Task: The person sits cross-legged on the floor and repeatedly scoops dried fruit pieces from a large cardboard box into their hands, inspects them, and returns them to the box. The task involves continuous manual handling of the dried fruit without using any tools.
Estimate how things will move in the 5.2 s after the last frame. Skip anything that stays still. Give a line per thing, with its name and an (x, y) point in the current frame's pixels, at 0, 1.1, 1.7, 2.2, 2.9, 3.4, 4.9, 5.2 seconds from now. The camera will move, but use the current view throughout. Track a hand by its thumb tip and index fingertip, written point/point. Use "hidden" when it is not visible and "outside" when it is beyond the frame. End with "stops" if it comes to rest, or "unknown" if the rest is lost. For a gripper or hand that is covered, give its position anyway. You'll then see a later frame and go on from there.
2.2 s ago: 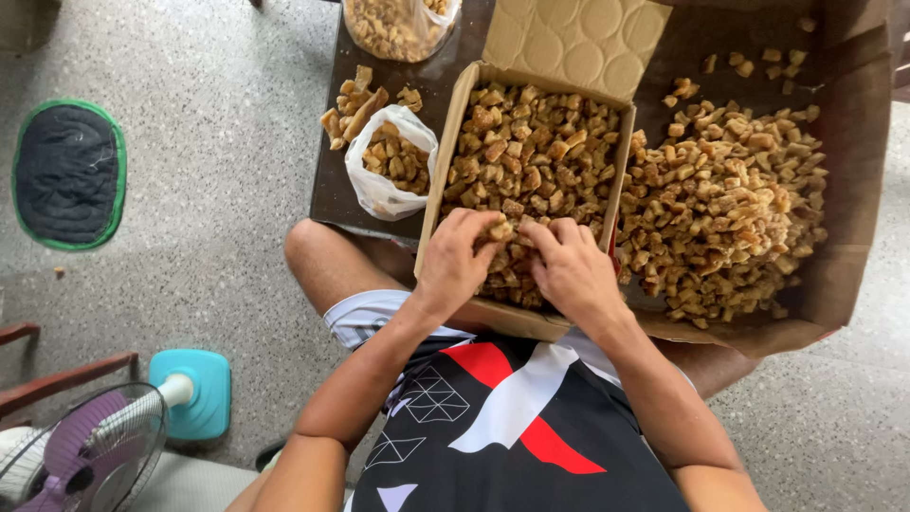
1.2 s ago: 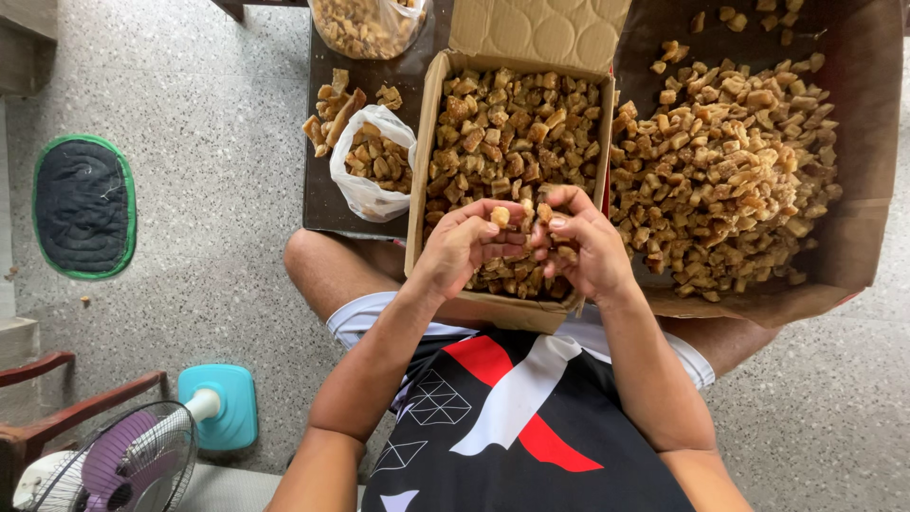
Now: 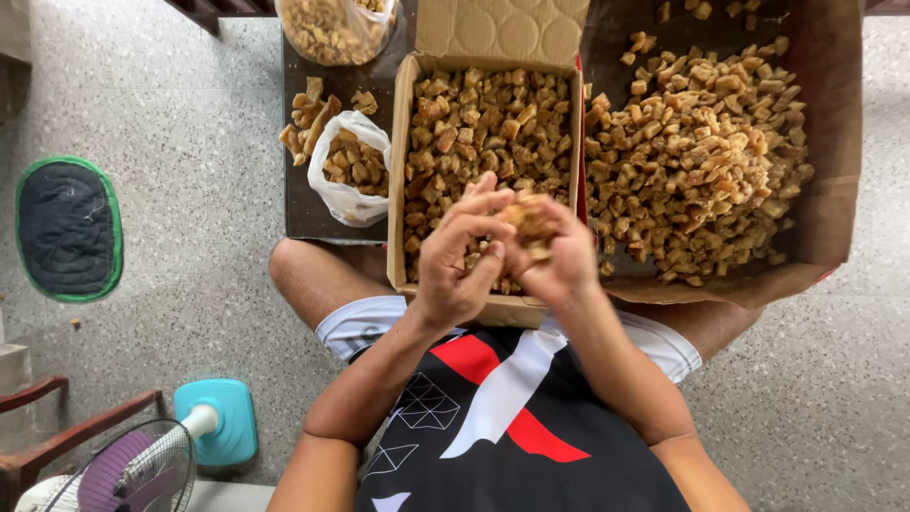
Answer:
handful of dried fruit pieces: (529, 228) (496, 178) (512, 201) (504, 206) (496, 232) (640, 144) hidden hidden
left hand: (494, 243)/(504, 237) (484, 198)/(476, 167) (452, 191)/(476, 179) (454, 202)/(478, 186) (478, 225)/(497, 188) (444, 225)/(453, 196) (498, 242)/(480, 225) (487, 233)/(480, 230)
right hand: (546, 197)/(525, 197) (490, 185)/(490, 158) (554, 165)/(523, 153) (541, 186)/(525, 160) (501, 201)/(484, 185) (643, 127)/(647, 105) (638, 97)/(668, 54) (544, 223)/(541, 187)

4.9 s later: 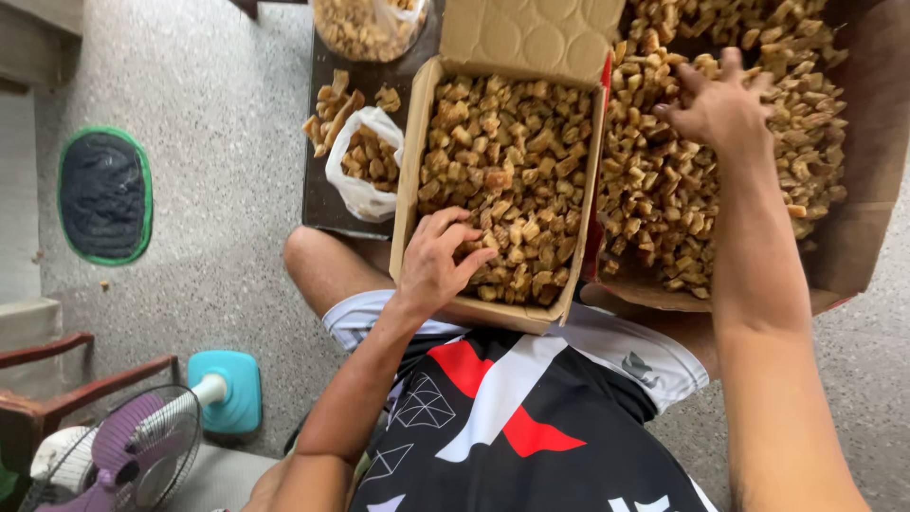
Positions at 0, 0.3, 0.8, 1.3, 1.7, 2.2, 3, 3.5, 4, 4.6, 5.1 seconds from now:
handful of dried fruit pieces: hidden hidden hidden (513, 261) (518, 265) (523, 250) (504, 216) (515, 231) (515, 214) (517, 220) (508, 224)
left hand: (491, 254)/(475, 235) (480, 244)/(474, 240) (492, 255)/(490, 233) (502, 269)/(498, 243) (509, 282)/(504, 250) (510, 266)/(507, 252) (503, 214)/(506, 195) (483, 211)/(494, 201) (509, 237)/(504, 199) (503, 233)/(499, 216) (484, 221)/(494, 209)
right hand: (655, 111)/(692, 66) (537, 241)/(537, 203) (507, 274)/(508, 227) (524, 277)/(515, 238) (533, 280)/(516, 247) (531, 263)/(525, 232) (530, 214)/(509, 197) (535, 215)/(507, 196) (538, 202)/(530, 183) (561, 198)/(540, 189) (537, 225)/(523, 215)

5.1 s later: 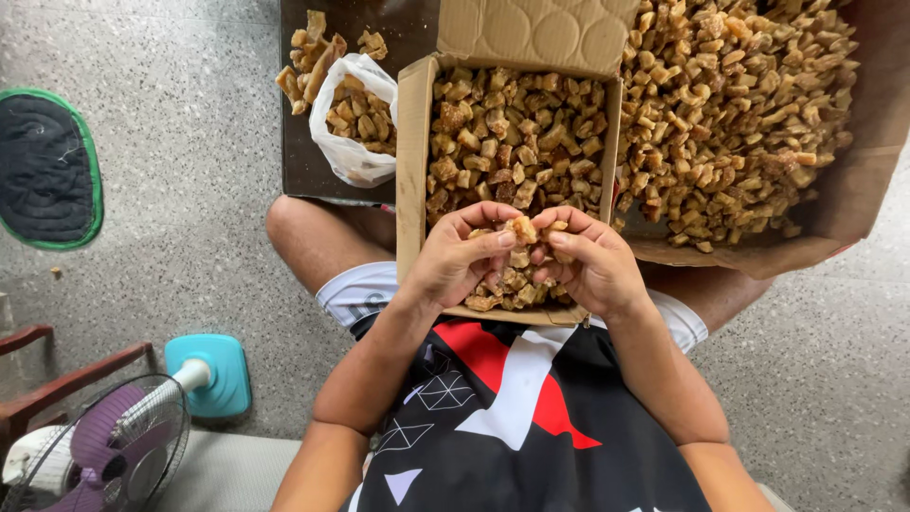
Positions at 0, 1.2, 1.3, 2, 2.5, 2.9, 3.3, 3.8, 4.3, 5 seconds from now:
handful of dried fruit pieces: (529, 236) (724, 177) (763, 133) hidden hidden hidden hidden hidden hidden hidden
handful of dried fruit pieces: hidden hidden hidden hidden (535, 227) (546, 235) (540, 239) (537, 241) (662, 200) hidden
left hand: (506, 236)/(513, 219) (489, 248)/(500, 240) (478, 242)/(486, 226) (491, 227)/(493, 170) (515, 231)/(516, 209) (493, 220)/(510, 206) (511, 246)/(518, 215) (514, 246)/(522, 190) (482, 237)/(494, 191) (491, 262)/(495, 241)
right hand: (561, 236)/(543, 223) (754, 159)/(738, 148) (766, 135)/(766, 113) (503, 233)/(533, 161) (533, 230)/(526, 210) (572, 234)/(549, 187) (577, 216)/(548, 194) (578, 212)/(545, 200) (664, 200)/(674, 172) (451, 161)/(460, 102)

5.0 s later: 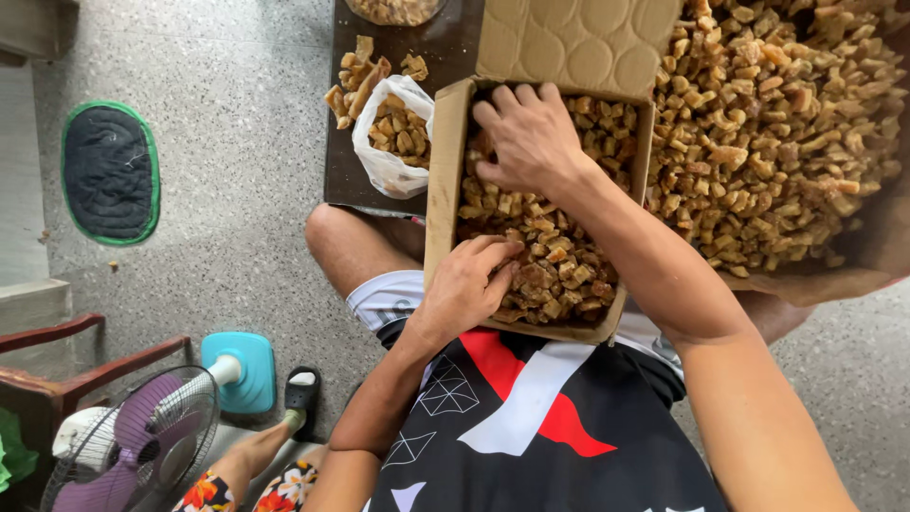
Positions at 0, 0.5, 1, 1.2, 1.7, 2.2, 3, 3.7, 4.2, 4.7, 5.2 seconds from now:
handful of dried fruit pieces: hidden (524, 189) (551, 216) (569, 222) (558, 234) (551, 239) (496, 218) (504, 257) (542, 277) (548, 263) (517, 258)
left hand: (512, 267)/(517, 247) (515, 234)/(506, 187) (538, 237)/(537, 197) (543, 236)/(548, 204) (507, 228)/(538, 200) (511, 216)/(533, 202) (486, 199)/(493, 187) (511, 223)/(527, 221) (539, 278)/(553, 247) (545, 273)/(550, 249) (509, 212)/(539, 228)
right hand: (479, 168)/(492, 113) (530, 200)/(533, 169) (569, 214)/(567, 187) (613, 193)/(575, 184) (605, 221)/(583, 191) (590, 223)/(564, 202) (554, 262)/(549, 242) (573, 292)/(578, 272) (583, 279)/(558, 278) (564, 274)/(554, 259) (563, 279)/(546, 229)

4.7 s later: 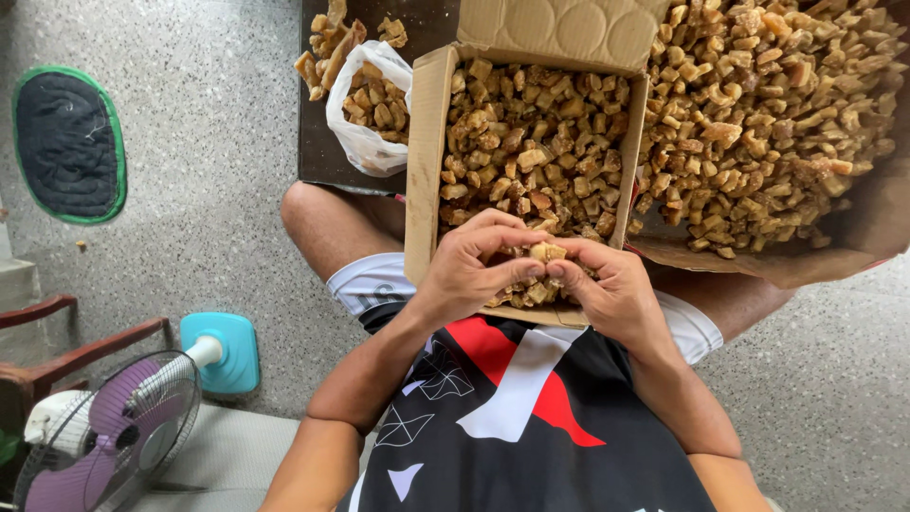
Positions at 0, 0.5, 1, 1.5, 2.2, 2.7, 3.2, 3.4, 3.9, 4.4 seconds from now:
handful of dried fruit pieces: (537, 255) (504, 248) (551, 243) (546, 236) (819, 144) hidden hidden hidden hidden hidden
handful of dried fruit pieces: hidden hidden hidden hidden hidden hidden hidden (498, 194) (534, 215) (538, 223)
left hand: (534, 266)/(539, 240) (495, 200)/(528, 216) (534, 251)/(537, 232) (525, 253)/(521, 231) (468, 219)/(475, 194) (483, 239)/(490, 231) (481, 223)/(475, 218) (484, 222)/(478, 219) (493, 225)/(488, 185) (486, 198)/(509, 178)
right hand: (554, 265)/(544, 249) (553, 271)/(536, 218) (601, 231)/(564, 189) (592, 244)/(557, 192) (784, 139)/(825, 100) (470, 189)/(472, 113) (488, 206)/(495, 159) (491, 209)/(498, 173) (526, 227)/(526, 191) (578, 202)/(536, 177)

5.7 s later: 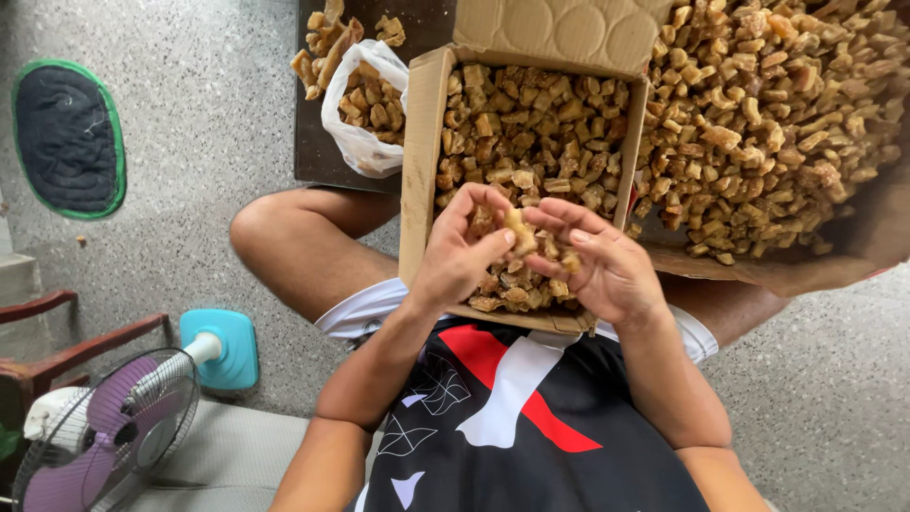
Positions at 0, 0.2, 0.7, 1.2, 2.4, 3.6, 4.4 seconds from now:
handful of dried fruit pieces: (526, 236) (536, 264) (767, 149) hidden hidden hidden hidden
handful of dried fruit pieces: hidden hidden hidden hidden (545, 235) (558, 239) (713, 181)
left hand: (512, 229)/(508, 200) (530, 253)/(536, 241) (479, 223)/(481, 199) (498, 220)/(497, 182) (490, 207)/(503, 211) (536, 242)/(545, 220) (484, 230)/(490, 206)
right hand: (577, 233)/(547, 203) (571, 219)/(528, 213) (728, 153)/(746, 130) (504, 256)/(507, 181) (583, 208)/(557, 187) (591, 203)/(559, 203) (753, 153)/(731, 143)

